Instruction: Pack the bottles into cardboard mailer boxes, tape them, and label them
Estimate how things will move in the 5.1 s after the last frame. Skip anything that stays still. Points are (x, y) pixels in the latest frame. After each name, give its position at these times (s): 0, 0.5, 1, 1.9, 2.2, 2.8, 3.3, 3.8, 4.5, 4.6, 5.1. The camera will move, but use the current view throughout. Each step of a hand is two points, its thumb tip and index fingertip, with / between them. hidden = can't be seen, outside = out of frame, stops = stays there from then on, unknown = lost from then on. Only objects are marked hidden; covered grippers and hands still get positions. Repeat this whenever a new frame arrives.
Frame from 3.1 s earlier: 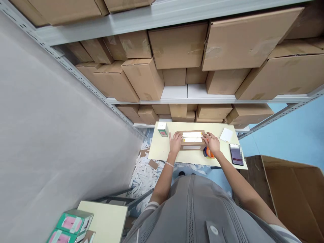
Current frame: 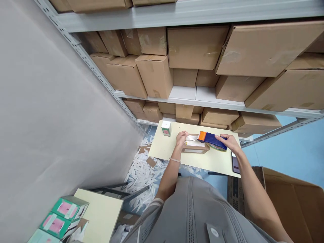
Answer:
brown cardboard mailer box: (195, 143) (192, 143) (189, 142) stops
orange and blue tape dispenser: (213, 140) (214, 138) (204, 135) (201, 133) (198, 136) (196, 140) (196, 142) (196, 142) (196, 147) stops
left hand: (189, 131)/(189, 133) (182, 132)/(183, 134) (177, 136)/(175, 139) (179, 134)/(174, 134) (179, 135)/(175, 137) (181, 139)/(174, 130) (182, 142)/(183, 133) (183, 141)/(183, 137) (180, 141)/(183, 140) (180, 141)/(184, 140) (179, 141)/(181, 142)
right hand: (215, 136)/(220, 142) (212, 135)/(223, 137) (198, 131)/(208, 132) (198, 129)/(209, 131) (196, 134)/(204, 137) (195, 142)/(201, 145) (196, 145)/(202, 148) (197, 145)/(202, 149) (196, 149)/(202, 153) stops

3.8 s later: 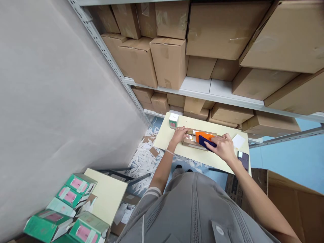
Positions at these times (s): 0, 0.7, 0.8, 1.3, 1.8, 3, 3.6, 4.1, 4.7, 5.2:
brown cardboard mailer box: (197, 139) (197, 140) (198, 140) (198, 140) (200, 140) (197, 142) (198, 142) (200, 142) (207, 144) (207, 145)
orange and blue tape dispenser: (206, 139) (206, 143) (206, 143) (205, 144) (207, 139) (203, 138) (202, 139) (207, 140) (214, 145) (214, 142)
left hand: (190, 136)/(191, 132) (187, 136)/(191, 135) (187, 136)/(191, 135) (186, 136)/(188, 137) (187, 134)/(188, 135) (185, 140)/(185, 134) (183, 139)/(183, 132) (188, 143)/(182, 136) (194, 137)/(191, 133) (196, 138)/(193, 130)
right hand: (207, 142)/(212, 146) (206, 146)/(211, 151) (206, 146)/(211, 151) (206, 148)/(211, 152) (206, 139)/(210, 143) (200, 133)/(207, 137) (199, 134)/(207, 138) (204, 135)/(213, 139) (213, 141)/(220, 146) (213, 138)/(219, 144)

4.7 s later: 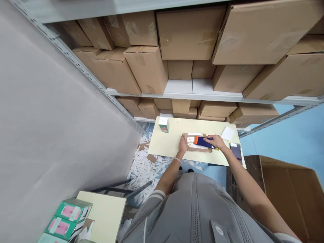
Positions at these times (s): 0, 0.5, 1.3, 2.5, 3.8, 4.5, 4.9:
brown cardboard mailer box: (197, 142) (197, 143) (190, 141) stops
orange and blue tape dispenser: (205, 142) (205, 139) (197, 136) (219, 141) (206, 138) (212, 141) (208, 147)
left hand: (185, 137)/(183, 134) (188, 137)/(184, 131) (190, 146)/(187, 135) (190, 146)/(186, 134) (201, 148)/(201, 137) (201, 148)/(201, 137) unknown
right hand: (203, 138)/(211, 142) (203, 135)/(210, 140) (200, 144)/(197, 130) (221, 147)/(218, 141) (206, 140)/(207, 137) (211, 144)/(214, 140) (207, 152)/(209, 147)

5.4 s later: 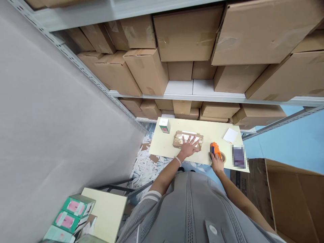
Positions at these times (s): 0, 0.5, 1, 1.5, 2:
left hand: (199, 150)/(200, 140) (183, 141)/(181, 133) (175, 139)/(172, 135) (177, 138)/(172, 134) (173, 133)/(177, 133)
right hand: (214, 161)/(209, 153) (204, 143)/(208, 139) (196, 138)/(199, 139) (197, 139)/(200, 137) (214, 139)/(206, 140)

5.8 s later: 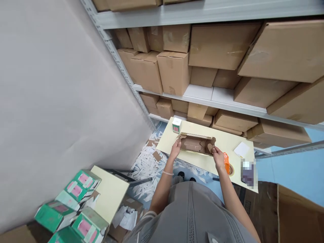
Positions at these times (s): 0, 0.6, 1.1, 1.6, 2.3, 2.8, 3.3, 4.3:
brown cardboard mailer box: (197, 144) (139, 176) (121, 214) (99, 218) (93, 215) (91, 218) (87, 221) (74, 237)
left hand: (180, 142)/(178, 137) (124, 203)/(118, 197) outside outside outside outside outside outside
right hand: (213, 148)/(210, 146) (150, 163)/(150, 157) (132, 189)/(131, 183) (111, 197)/(112, 191) (100, 204)/(105, 195) (98, 206)/(102, 197) (95, 208)/(97, 200) (93, 211)/(94, 205)

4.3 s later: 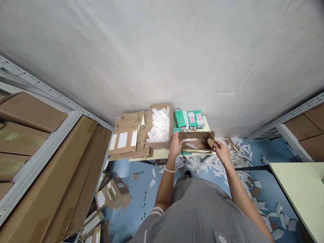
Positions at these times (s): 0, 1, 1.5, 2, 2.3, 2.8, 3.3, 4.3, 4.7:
brown cardboard mailer box: (195, 142) (317, 187) outside outside outside outside outside stops
green and white bottle carton: outside outside outside outside outside outside outside outside (309, 169)
small bunch of white packets: (190, 142) (288, 173) outside outside outside outside stops
left hand: (182, 141)/(178, 130) (282, 159)/(293, 148) outside outside outside outside outside outside outside
right hand: (215, 145)/(212, 140) outside outside unknown

